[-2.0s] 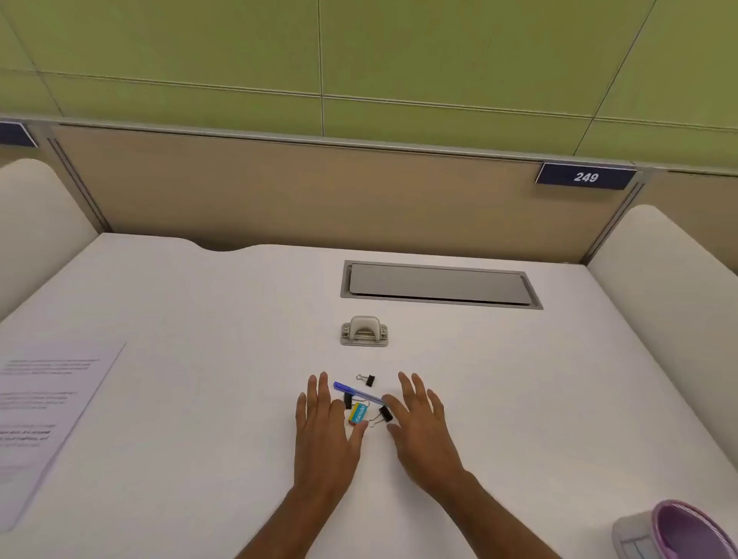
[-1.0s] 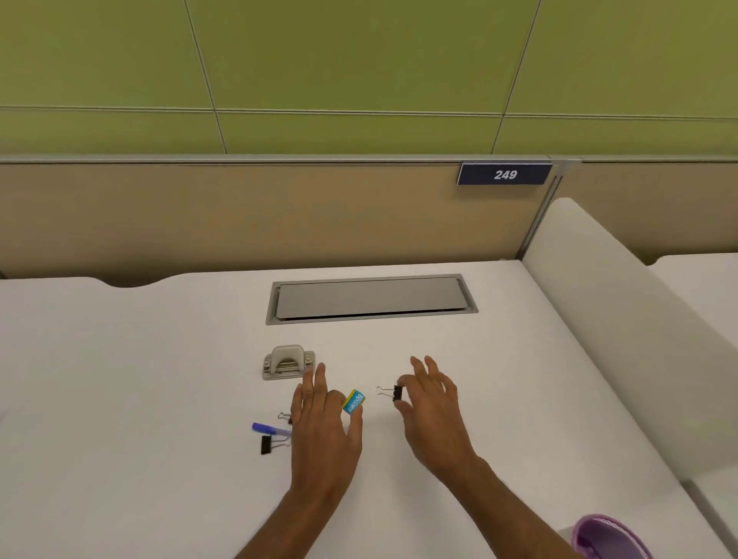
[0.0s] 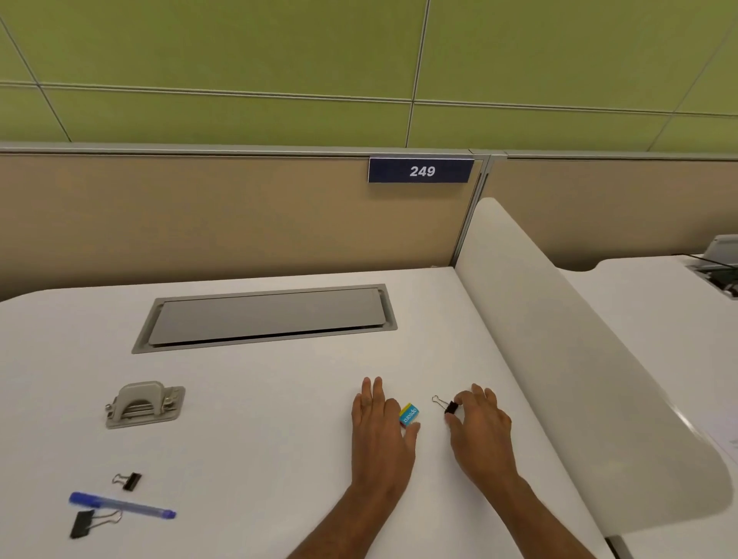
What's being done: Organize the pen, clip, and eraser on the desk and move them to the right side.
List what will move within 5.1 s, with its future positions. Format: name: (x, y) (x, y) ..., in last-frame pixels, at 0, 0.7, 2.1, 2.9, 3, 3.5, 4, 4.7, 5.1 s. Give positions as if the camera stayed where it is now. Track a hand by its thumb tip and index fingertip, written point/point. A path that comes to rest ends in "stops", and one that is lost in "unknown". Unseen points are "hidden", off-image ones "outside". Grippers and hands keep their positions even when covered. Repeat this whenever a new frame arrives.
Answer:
black binder clip: (85, 523) (85, 523) (109, 501) (372, 400) (379, 398) stops
blue pen: (122, 505) (122, 505) (143, 472) (441, 369) (446, 372) (447, 381) stops
left hand: (417, 418)/(401, 411) (101, 528)/(77, 511) (99, 526)/(94, 513) (372, 397)/(369, 398) (380, 393)/(378, 394) (382, 394)/(374, 365) (240, 435)/(223, 395) (59, 524)/(64, 485) (59, 527)/(63, 489)
right hand: (452, 411)/(456, 397) (206, 475)/(212, 453) (185, 497)/(178, 497) (472, 395)/(469, 398) (476, 394)/(474, 397) (470, 399)/(469, 395) (293, 411)/(305, 375) (117, 494)/(142, 452) (109, 493)/(134, 459)

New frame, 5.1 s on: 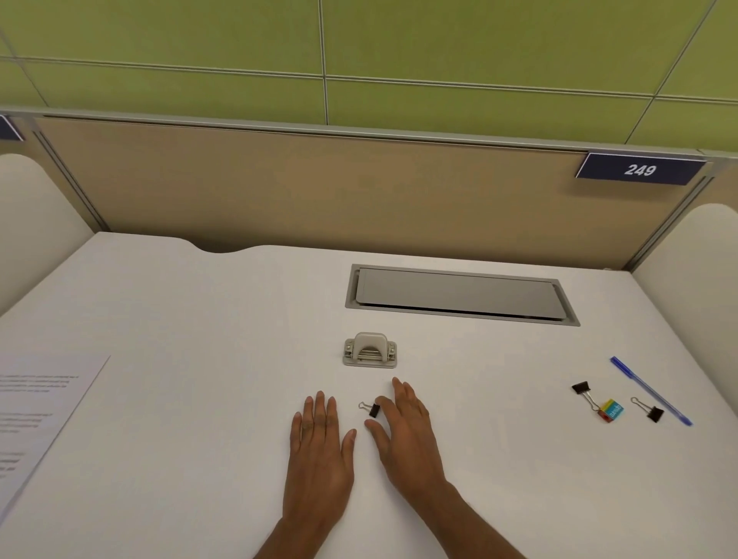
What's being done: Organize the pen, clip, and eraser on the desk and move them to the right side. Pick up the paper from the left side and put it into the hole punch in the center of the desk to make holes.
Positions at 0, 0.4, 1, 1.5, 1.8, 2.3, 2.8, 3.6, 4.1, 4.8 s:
small black binder clip: (372, 409) (373, 411) (555, 375) (619, 379) (612, 384) stops
left hand: (350, 430)/(330, 403) (350, 429)/(330, 404) (526, 410)/(494, 363) (580, 420)/(548, 379) (571, 423)/(540, 385) (570, 412)/(536, 365) (417, 420)/(385, 357) outside outside outside/(14, 433)
right hand: (371, 414)/(376, 392) (375, 413)/(376, 400) (565, 381)/(562, 369) (624, 382)/(622, 374) (617, 384)/(614, 374) (607, 366)/(614, 351) (457, 396)/(473, 357) (40, 464)/(92, 404) (7, 417)/(20, 394) (44, 377)/(74, 352)

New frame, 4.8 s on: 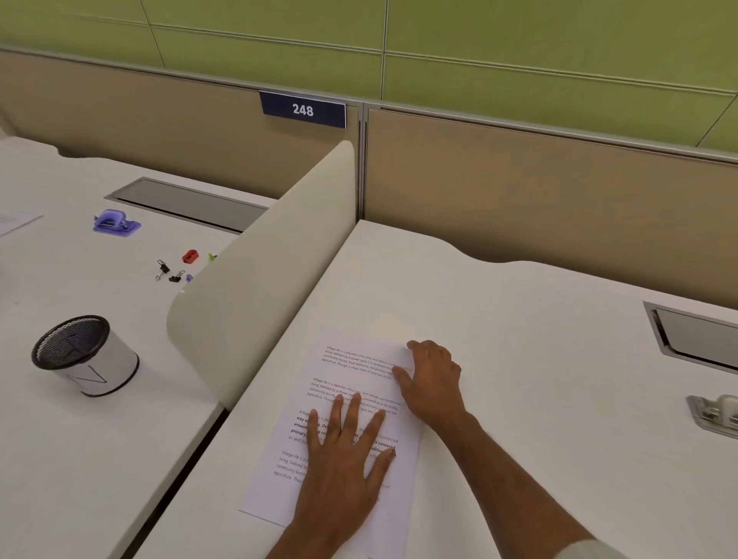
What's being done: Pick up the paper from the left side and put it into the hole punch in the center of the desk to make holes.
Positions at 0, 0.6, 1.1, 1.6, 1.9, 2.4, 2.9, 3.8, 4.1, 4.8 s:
printed white paper sheets: (344, 438) (344, 438) (346, 435) (369, 435) (428, 444) (583, 503) outside outside outside outside
left hand: (390, 449)/(380, 415) (393, 448)/(380, 421) (386, 447)/(377, 412) (356, 412)/(338, 383) (392, 401)/(374, 394) (595, 503)/(578, 481) outside outside outside outside/(724, 524)
right hand: (397, 365)/(410, 344) (400, 343)/(411, 343) (410, 392)/(413, 396) (428, 427)/(418, 421) (500, 440)/(491, 430) (691, 507)/(668, 490) outside outside outside outside

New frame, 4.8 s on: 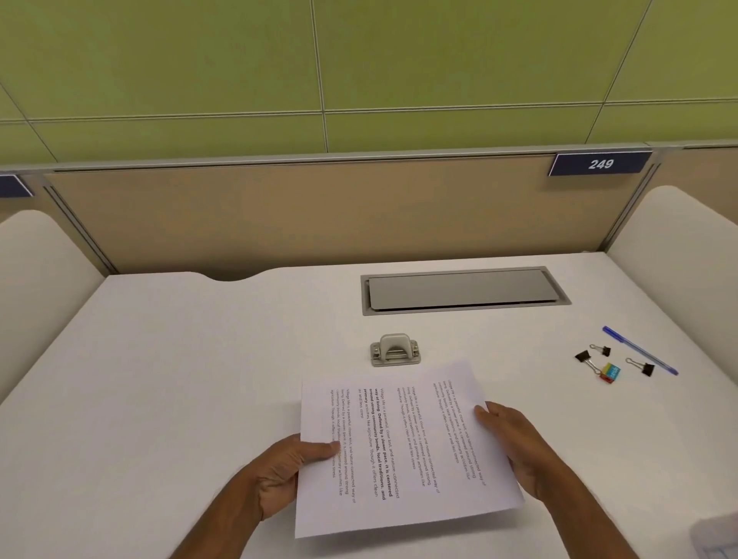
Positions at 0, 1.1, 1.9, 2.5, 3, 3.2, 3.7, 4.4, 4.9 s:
printed white paper sheets: (401, 445) (402, 434) (402, 423) (402, 417) stops
left hand: (340, 453)/(346, 441) (345, 418)/(350, 422) (345, 405)/(347, 411) (345, 400)/(348, 406) (345, 396)/(348, 402) (345, 395)/(348, 401) (344, 392)/(347, 399) (351, 384)/(349, 357) (360, 390)/(353, 357)
right hand: (476, 410)/(463, 419) (474, 408)/(487, 416) (472, 398)/(484, 403) (470, 393)/(481, 395) (469, 389)/(482, 390) (468, 387)/(481, 389) (468, 385)/(480, 387) (453, 340)/(457, 340) (385, 312)/(390, 300)

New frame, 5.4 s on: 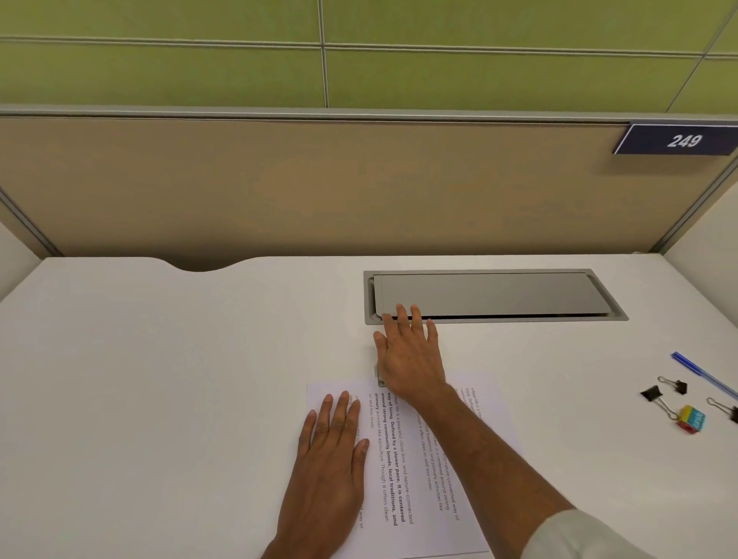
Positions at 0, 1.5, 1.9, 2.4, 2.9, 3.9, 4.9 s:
left hand: (360, 436)/(351, 390) (360, 429)/(351, 415) (361, 427)/(355, 417) (359, 425)/(354, 409) (358, 426)/(354, 410) (374, 426)/(344, 361) (328, 442)/(319, 438)
right hand: (379, 334)/(387, 310) (380, 346)/(382, 316) (376, 343)/(381, 313) (370, 345)/(380, 312) (366, 345)/(379, 312) (368, 345)/(374, 319) (371, 344)/(375, 319)

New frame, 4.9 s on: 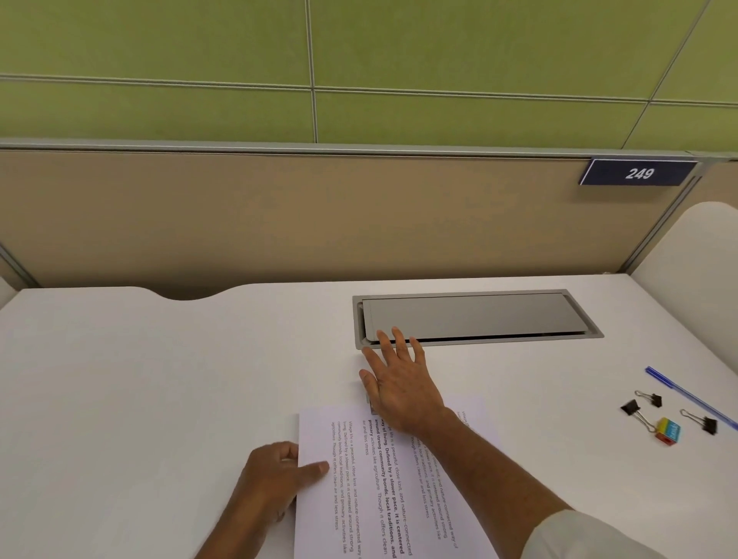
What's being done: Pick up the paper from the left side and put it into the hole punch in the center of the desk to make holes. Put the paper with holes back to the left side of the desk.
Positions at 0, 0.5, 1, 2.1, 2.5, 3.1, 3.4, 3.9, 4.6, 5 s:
printed white paper sheets: (399, 486) (404, 494) (401, 517) outside outside outside outside outside outside outside
left hand: (324, 472)/(314, 468) (331, 505)/(332, 496) (326, 528)/(328, 524) outside outside outside outside outside outside outside
right hand: (363, 369)/(366, 344) (365, 369)/(366, 345) (370, 368)/(372, 342) outside outside outside outside outside outside outside

